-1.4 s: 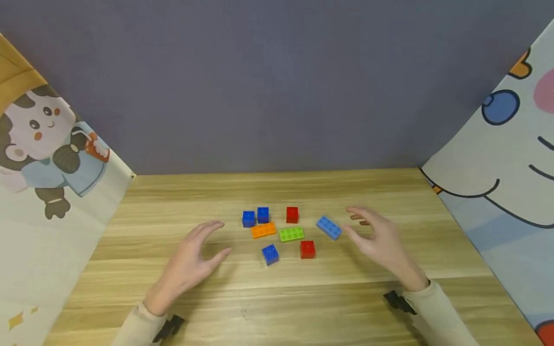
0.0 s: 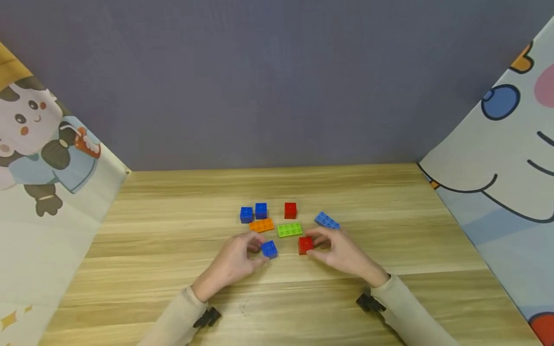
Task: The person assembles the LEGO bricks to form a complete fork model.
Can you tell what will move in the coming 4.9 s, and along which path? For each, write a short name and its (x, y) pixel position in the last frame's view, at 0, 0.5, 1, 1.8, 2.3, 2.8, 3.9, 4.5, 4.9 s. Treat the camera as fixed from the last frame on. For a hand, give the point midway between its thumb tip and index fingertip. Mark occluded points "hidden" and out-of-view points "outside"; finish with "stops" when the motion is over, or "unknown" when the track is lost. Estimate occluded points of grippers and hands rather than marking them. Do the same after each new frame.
blue square LEGO brick: (269, 250) (275, 250) (277, 249) (279, 250) (280, 250) (280, 250) (279, 252) stops
red square LEGO brick: (306, 245) (306, 245) (304, 240) (300, 236) (299, 237) (294, 237) (283, 243) stops
right hand: (309, 247) (309, 246) (307, 240) (303, 237) (301, 237) (296, 238) (285, 244) stops

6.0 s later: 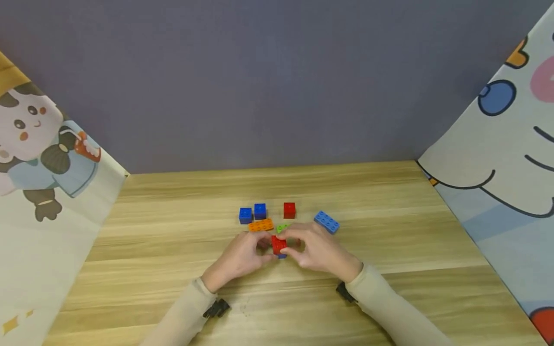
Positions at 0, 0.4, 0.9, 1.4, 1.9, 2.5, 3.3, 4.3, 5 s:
blue square LEGO brick: (281, 255) (279, 256) (279, 255) (280, 256) (280, 255) (280, 256) (259, 253) (220, 238) (223, 239)
red square LEGO brick: (279, 244) (278, 243) (279, 242) (280, 243) (280, 243) (279, 243) (257, 240) (215, 227) (217, 228)
left hand: (278, 252) (279, 245) (279, 246) (279, 246) (279, 245) (279, 246) (256, 243) (213, 229) (214, 230)
right hand: (281, 247) (281, 247) (282, 246) (292, 235) (294, 231) stops

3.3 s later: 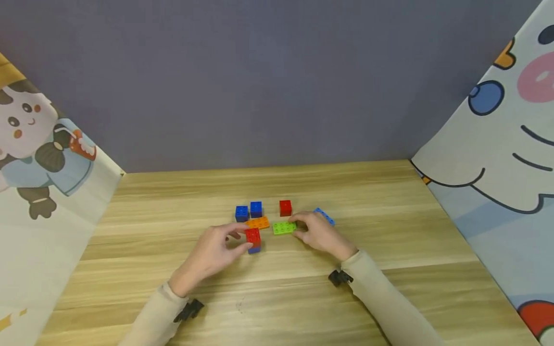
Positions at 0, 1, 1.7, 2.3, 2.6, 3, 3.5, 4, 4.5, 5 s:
blue square LEGO brick: (255, 250) (216, 236) stops
red square LEGO brick: (253, 237) (211, 224) stops
lime green LEGO plate: (284, 228) (284, 228) (284, 227) (289, 234) (291, 239) (293, 243) stops
left hand: (252, 240) (209, 227) (210, 227) (209, 228) (209, 228) (209, 228) (210, 227) (219, 218) (256, 228) (264, 226)
right hand: (291, 229) (290, 229) (291, 229) (297, 237) (299, 242) (301, 245) stops

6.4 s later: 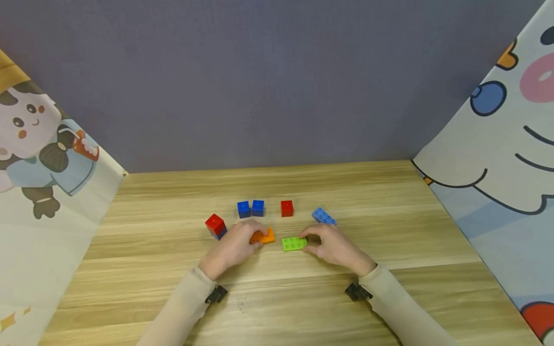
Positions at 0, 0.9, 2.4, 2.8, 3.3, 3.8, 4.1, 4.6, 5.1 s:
orange LEGO plate: (263, 236) (271, 246) (275, 245) stops
left hand: (267, 242) (275, 251) (285, 249) stops
right hand: (303, 246) (303, 246) (304, 247) (303, 247) (302, 247) (301, 234) (298, 219) (294, 210) (292, 207)

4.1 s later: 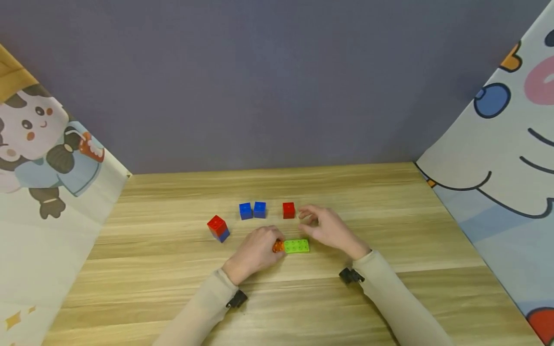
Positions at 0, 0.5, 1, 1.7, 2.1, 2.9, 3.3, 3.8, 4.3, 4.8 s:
red square LEGO brick: (288, 210) (288, 210) (288, 210) (289, 212) (290, 216) (295, 225) (299, 232) (302, 237) (303, 239) (304, 240)
right hand: (299, 221) (296, 211) (293, 209) (293, 211) (293, 214) (300, 223) (304, 230) (306, 236) (308, 241) (307, 243)

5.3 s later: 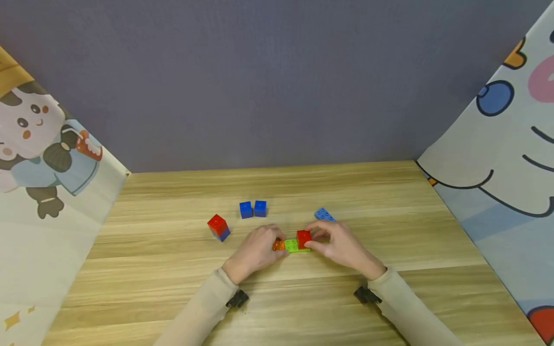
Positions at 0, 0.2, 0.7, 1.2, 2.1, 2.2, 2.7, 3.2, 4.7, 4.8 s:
right hand: (307, 240) (308, 242) (309, 242) (308, 241) (309, 241) (309, 240) (308, 244) (308, 244) (289, 248) (289, 248)

